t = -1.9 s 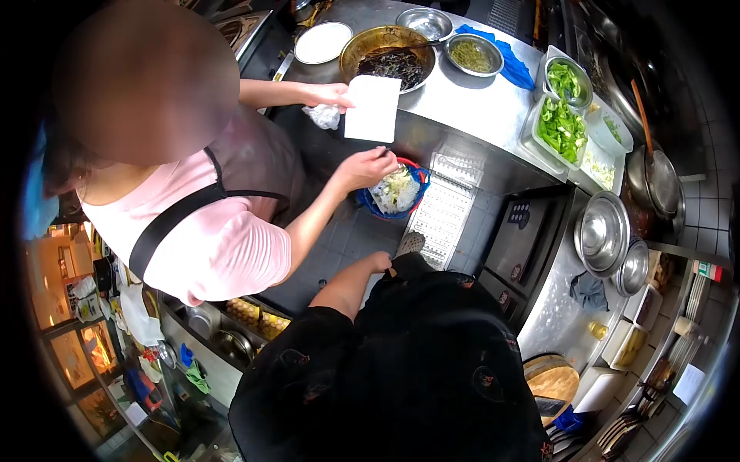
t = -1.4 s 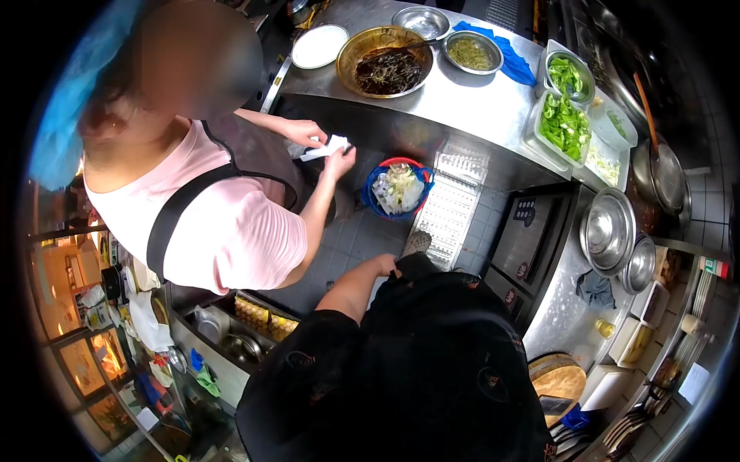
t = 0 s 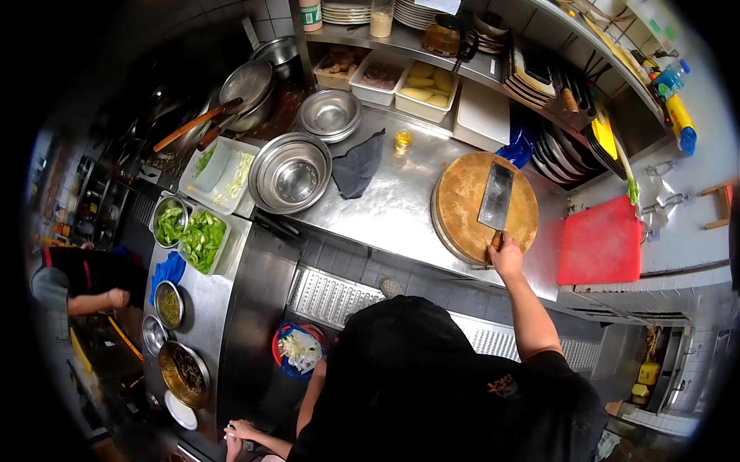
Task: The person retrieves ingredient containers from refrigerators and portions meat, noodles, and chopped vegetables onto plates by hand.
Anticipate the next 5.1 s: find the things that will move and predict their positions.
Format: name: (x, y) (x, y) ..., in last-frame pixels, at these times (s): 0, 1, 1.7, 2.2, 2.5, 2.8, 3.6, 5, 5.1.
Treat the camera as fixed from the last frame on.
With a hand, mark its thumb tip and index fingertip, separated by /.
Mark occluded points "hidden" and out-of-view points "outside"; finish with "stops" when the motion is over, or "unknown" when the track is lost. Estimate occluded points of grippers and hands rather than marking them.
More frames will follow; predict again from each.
grey refrigerator door: hidden hidden hidden hidden hidden (649, 334) (649, 334) (657, 359) (663, 358)
left hand: (329, 362)/(328, 358) (357, 373)/(351, 366) (351, 349)/(345, 348) (321, 356)/(318, 352) (320, 320)/(316, 318) (389, 300)/(387, 293) (556, 343)/(557, 337) (613, 372)/(613, 369) (620, 383)/(619, 379)
right hand: (492, 247)/(505, 232) (437, 156)/(437, 155) (323, 293)/(309, 275) (424, 329)/(427, 322) (454, 376)/(458, 373) (490, 406)/(498, 407) (521, 447)/(524, 457) (618, 401)/(617, 402) (627, 389)/(625, 389)

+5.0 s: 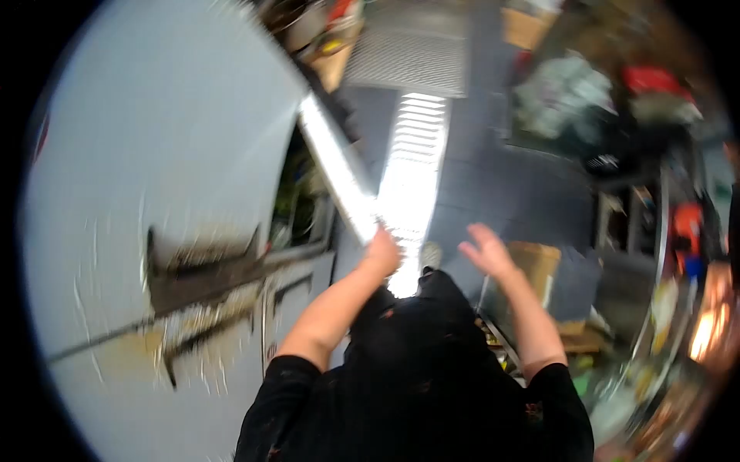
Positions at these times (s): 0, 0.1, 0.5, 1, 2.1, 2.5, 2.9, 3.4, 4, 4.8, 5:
cleaver with wooden handle: (243, 440) (243, 440) (243, 440) (243, 440) (243, 440) (243, 440) (243, 440) (243, 440) (243, 440) outside (263, 458)
grey refrigerator door: (341, 167) (328, 161) (324, 123) (386, 154) (309, 122) (285, 267) (288, 352) (222, 326) hidden hidden hidden
plastic tub of chopped cauliflower: hidden hidden (305, 151) (316, 167) (354, 223) (340, 326) (340, 425) (305, 452) (247, 415) stops
left hand: (393, 252)/(391, 239) (414, 252)/(407, 246) (366, 236)/(357, 231) (314, 180)/(325, 182) (370, 275)/(371, 268) (364, 372)/(361, 362) (385, 435)/(380, 429) (344, 459)/(341, 452) outside/(278, 460) outside outside
right hand: (463, 248)/(471, 228) (438, 216)/(447, 195) (392, 175)/(407, 151) (416, 162)/(421, 137) (412, 153)/(422, 134) (386, 194)/(399, 171) (346, 261)/(355, 249) (305, 401)/(311, 390) (272, 425)/(279, 422) (295, 449)/(300, 435) (302, 448)/(302, 434)

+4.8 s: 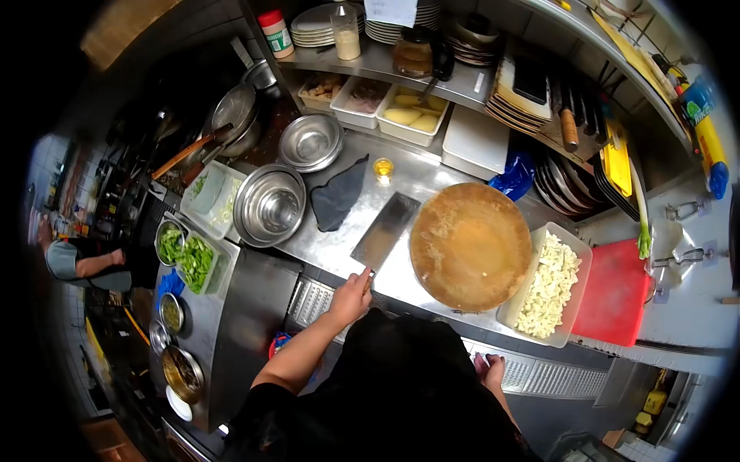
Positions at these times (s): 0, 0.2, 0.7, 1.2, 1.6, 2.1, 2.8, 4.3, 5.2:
round white plate: (316, 20) (316, 20) (316, 20) (320, 15) outside (272, 31) (478, 236) stops
handful of chopped cauliflower: hidden hidden hidden hidden hidden hidden hidden (557, 313) (515, 232)
left hand: (368, 291)/(368, 268) (363, 266)/(366, 250) (303, 36)/(304, 44) (308, 24)/(310, 29) (296, 5)/(292, 9) (258, 45)/(251, 54) (449, 239)/(444, 244) (544, 320)/(569, 300) (505, 249)/(521, 213)
right hand: (492, 355)/(502, 357) (485, 360)/(502, 358) (457, 403)/(471, 399) (436, 400)/(447, 399) (461, 382)/(469, 377) (508, 327)/(519, 318) (542, 327)/(569, 307) (546, 324)/(568, 303) (506, 248)/(524, 214)

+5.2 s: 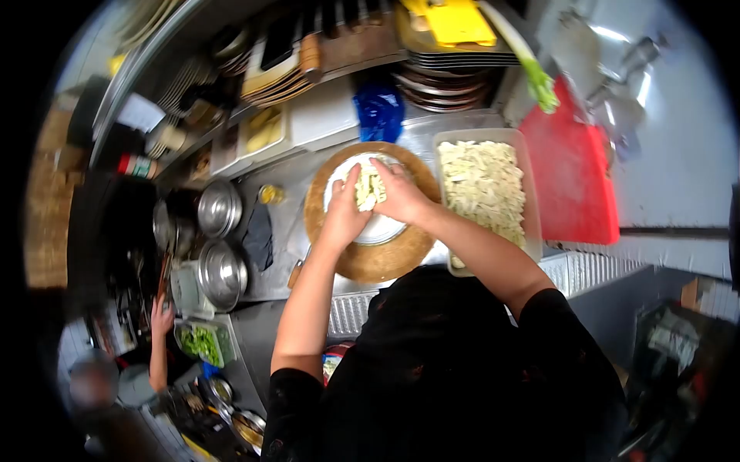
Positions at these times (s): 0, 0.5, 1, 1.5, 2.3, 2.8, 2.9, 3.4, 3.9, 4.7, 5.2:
handful of chopped cauliflower: hidden hidden hidden hidden hidden (504, 233) (495, 225) (355, 208) hidden hidden hidden
left hand: (369, 209)/(358, 165) (361, 225)/(335, 183) (346, 192)/(321, 171) (356, 186)/(347, 168) unknown
right hand: (374, 205)/(374, 158) (378, 217)/(368, 166) (375, 188)/(377, 150) (368, 194)/(360, 160) (461, 262)/(478, 236) (497, 245)/(503, 230) (487, 236)/(493, 220) (356, 215)/(345, 194) (371, 226)/(356, 173) (423, 197)/(429, 177) (491, 245)/(508, 220)

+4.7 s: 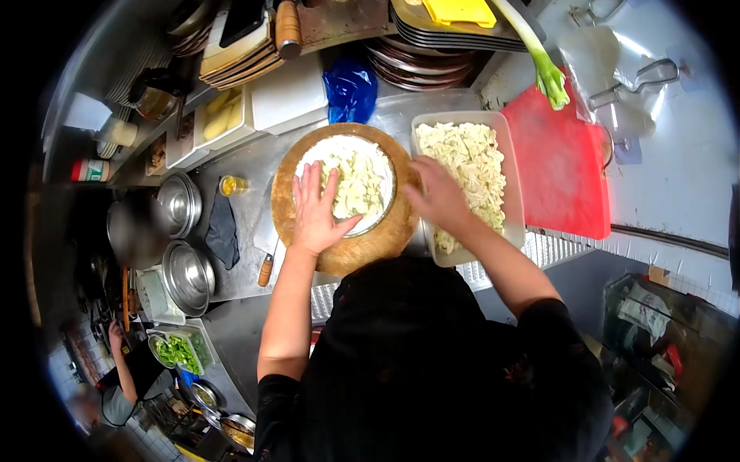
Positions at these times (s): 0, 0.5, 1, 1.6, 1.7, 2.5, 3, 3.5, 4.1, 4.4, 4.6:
round white plate: (346, 185) (346, 185) (346, 185) (346, 185) (346, 185) (346, 185) (346, 185) (344, 186) (344, 189) (346, 205) (343, 220)
handful of chopped cauliflower: hidden hidden (491, 217) (388, 182) (353, 180) hidden hidden hidden hidden hidden hidden
left hand: (357, 215)/(335, 168) (379, 206)/(369, 174) (339, 228)/(313, 202) (339, 234)/(304, 209) (344, 226)/(304, 197) (348, 193)/(334, 164) (310, 216)/(286, 196) (307, 222)/(307, 214) (322, 230)/(314, 223) (327, 245)/(317, 241) (327, 259)/(319, 253)
right hand: (408, 187)/(413, 165) (471, 231)/(488, 205) (487, 226)/(490, 206) (387, 199)/(387, 179) (355, 197)/(352, 175) (352, 188)/(344, 158) (493, 227)/(495, 219) (489, 226)/(488, 223) (454, 207)/(457, 192) (370, 164)/(369, 150) (352, 173)/(347, 166)

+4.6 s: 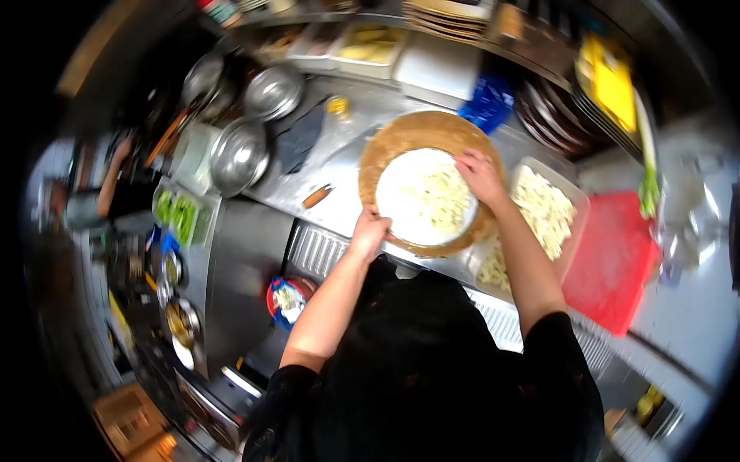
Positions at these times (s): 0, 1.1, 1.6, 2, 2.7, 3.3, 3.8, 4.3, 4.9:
plastic tub of chopped cauliflower: (534, 225) (534, 225) (534, 225) (534, 225) (534, 225) (534, 225) (522, 249) (507, 265) (501, 286)
round white plate: (425, 198) (209, 293) (197, 285) (193, 272) stops
left hand: (392, 219)/(386, 210) (218, 321)/(210, 309) (208, 307)/(205, 300) (207, 291)/(205, 286) (328, 319)/(325, 309) (437, 321)/(434, 305) (498, 304)/(502, 296) (483, 318)/(487, 307) (483, 334)/(483, 320)
right hand: (459, 166)/(457, 158) (194, 264)/(195, 251) (304, 269)/(321, 259) (465, 306)/(463, 306) (528, 295)/(517, 296) (480, 348)/(491, 340) (440, 418)/(455, 418) (510, 435)/(520, 436) (608, 367)/(615, 363)

